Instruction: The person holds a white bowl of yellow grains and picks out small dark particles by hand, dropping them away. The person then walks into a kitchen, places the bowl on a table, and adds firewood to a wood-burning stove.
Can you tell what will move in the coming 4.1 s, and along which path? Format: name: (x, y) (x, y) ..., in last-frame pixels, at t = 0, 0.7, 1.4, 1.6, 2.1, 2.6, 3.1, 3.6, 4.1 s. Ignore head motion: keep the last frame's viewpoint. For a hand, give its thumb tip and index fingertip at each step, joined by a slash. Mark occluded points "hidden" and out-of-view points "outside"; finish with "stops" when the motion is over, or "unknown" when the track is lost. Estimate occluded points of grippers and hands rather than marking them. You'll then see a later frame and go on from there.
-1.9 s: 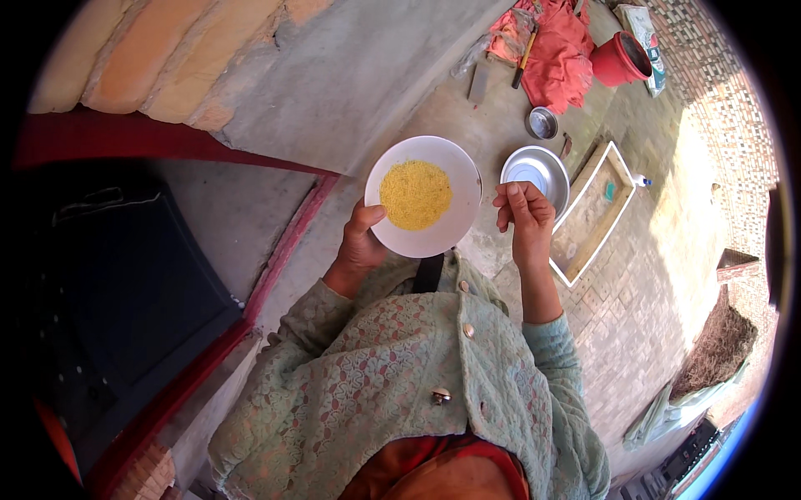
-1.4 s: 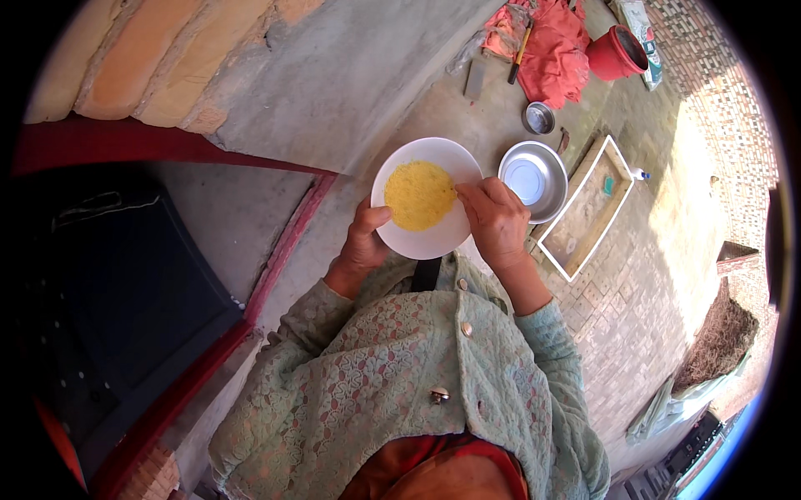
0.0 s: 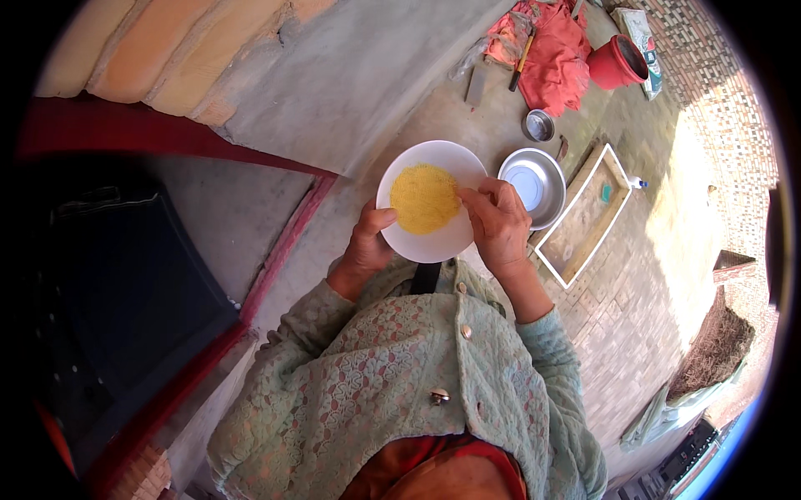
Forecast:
right hand: (473, 207)/(466, 193) (472, 197)/(473, 192) (473, 192)/(474, 184) (451, 181)/(454, 173) (427, 201)/(428, 195) (450, 199)/(451, 193) (430, 208)/(431, 201) (429, 205)/(431, 202) (465, 197)/(467, 196)

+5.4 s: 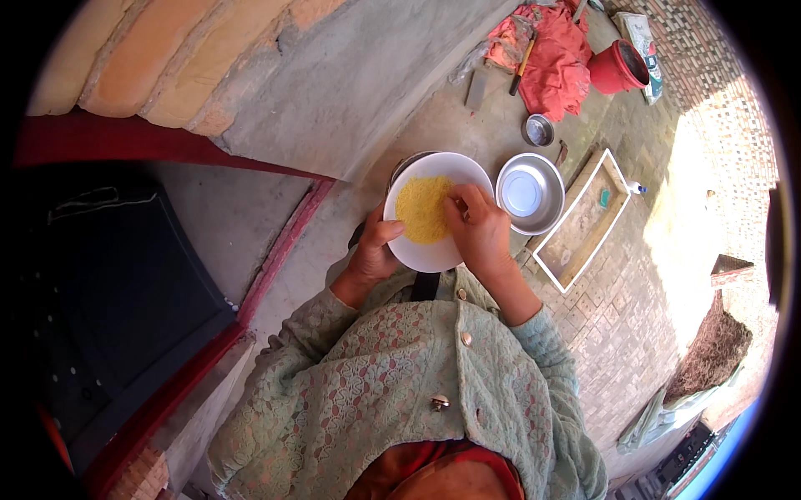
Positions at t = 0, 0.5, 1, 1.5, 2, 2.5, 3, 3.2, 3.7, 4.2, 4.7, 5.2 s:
white bowl of yellow grains: (438, 211) (434, 209) (402, 196) (442, 208) (436, 205) (444, 208) (437, 206) (439, 206) (442, 209) (442, 210) (432, 205) (406, 190)
left hand: (398, 222)/(422, 191) (392, 220)/(418, 190) (358, 211)/(381, 179) (398, 218)/(423, 191) (387, 210)/(419, 188) (394, 212)/(423, 192) (388, 211)/(421, 187) (389, 211)/(422, 189) (394, 215)/(425, 191) (395, 217)/(424, 192) (387, 212)/(417, 187) (361, 204)/(387, 173)
right hand: (452, 201)/(459, 200) (489, 202)/(479, 209) (477, 220)/(485, 207) (424, 220)/(434, 191) (471, 204)/(457, 183) (434, 223)/(427, 197) (470, 201)/(451, 182) (463, 211)/(458, 202) (455, 214)/(454, 209) (455, 215)/(453, 210) (476, 214)/(478, 204) (493, 212)/(492, 205)

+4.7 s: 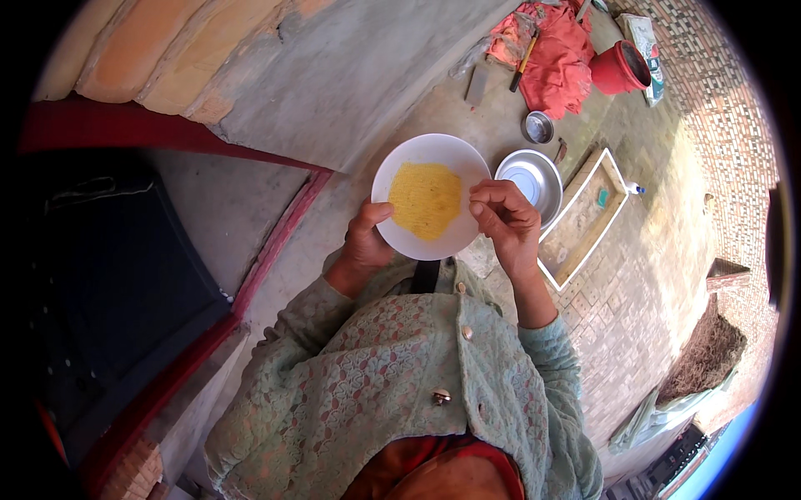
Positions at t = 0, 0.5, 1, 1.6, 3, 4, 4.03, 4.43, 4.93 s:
white bowl of yellow grains: (431, 197) (405, 182) (437, 197) stops
left hand: (384, 203)/(416, 179) (359, 195)/(386, 164) (390, 205)/(419, 177) (396, 205)/(423, 178) stops
right hand: (474, 207)/(477, 198) (492, 206)/(491, 199) (448, 201)/(448, 194) (446, 196)/(446, 187) (475, 204)/(478, 207) (442, 227)/(442, 221) (441, 227)/(442, 221) (441, 228)/(441, 222) (463, 201)/(458, 214)

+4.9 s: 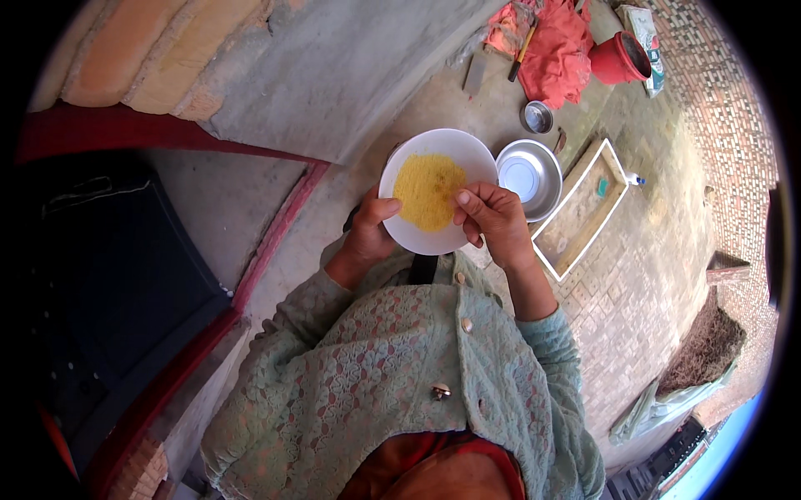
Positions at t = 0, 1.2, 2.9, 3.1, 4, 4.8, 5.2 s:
white bowl of yellow grains: (438, 191) (440, 195) (443, 197) (441, 195) (412, 179) (423, 170) (440, 188)
left hand: (393, 200)/(424, 172) (394, 205)/(424, 172) (401, 210)/(424, 173) (399, 208)/(424, 170) (366, 194)/(390, 159) (372, 184)/(402, 151) (388, 194)/(418, 171)
right hand: (460, 194)/(456, 206) (466, 209)/(469, 212) (449, 192)/(453, 187) (457, 196)/(460, 188) (506, 193)/(489, 193) (449, 205)/(459, 161) (427, 202)/(414, 178)

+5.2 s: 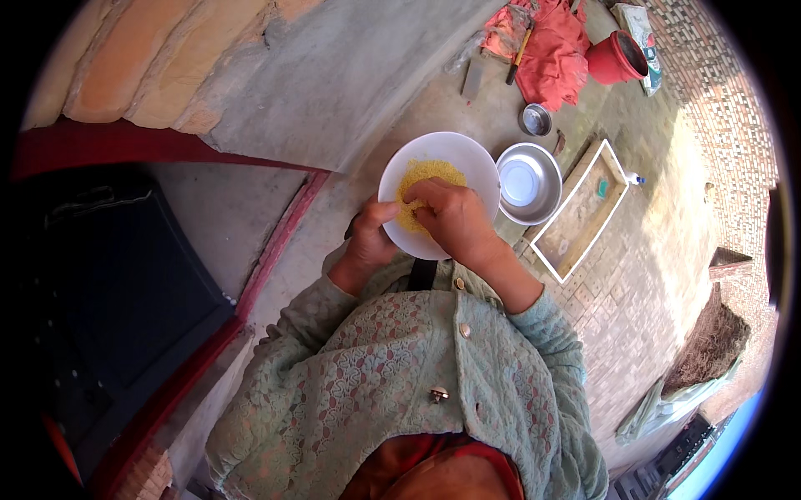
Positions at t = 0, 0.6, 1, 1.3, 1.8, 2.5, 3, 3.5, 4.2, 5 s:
white bowl of yellow grains: (438, 195) (433, 192) (442, 193) (444, 196) (443, 197) (424, 183) (438, 196) (434, 197) (444, 200) (444, 199)
left hand: (388, 203)/(417, 179) (384, 200)/(418, 166) (389, 203)/(422, 173) (394, 206)/(426, 175) (394, 208)/(425, 174) (377, 199)/(403, 165) (387, 203)/(418, 180) (382, 204)/(418, 174) (393, 210)/(425, 183) (392, 207)/(426, 179)
right hand: (426, 209)/(413, 186) (481, 193)/(461, 167) (445, 208)/(445, 200) (440, 206)/(442, 201) (442, 208)/(444, 201) (464, 222)/(474, 186) (439, 207)/(420, 184) (469, 194)/(457, 178) (447, 213)/(435, 188) (458, 204)/(458, 197)

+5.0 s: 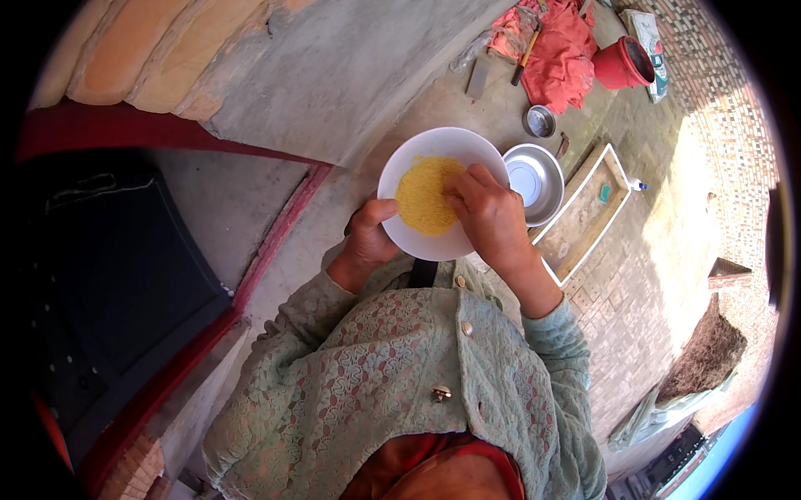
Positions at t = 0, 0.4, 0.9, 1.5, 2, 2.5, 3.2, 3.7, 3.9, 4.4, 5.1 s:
right hand: (456, 200)/(456, 193) (449, 198)/(451, 194) (449, 209)/(456, 205) (433, 230)/(434, 224) (474, 214)/(481, 209) (439, 223)/(440, 214) (461, 200)/(467, 202) (491, 180)/(463, 202) (496, 177)/(464, 196) (486, 205)/(480, 189) (422, 210)/(409, 185)

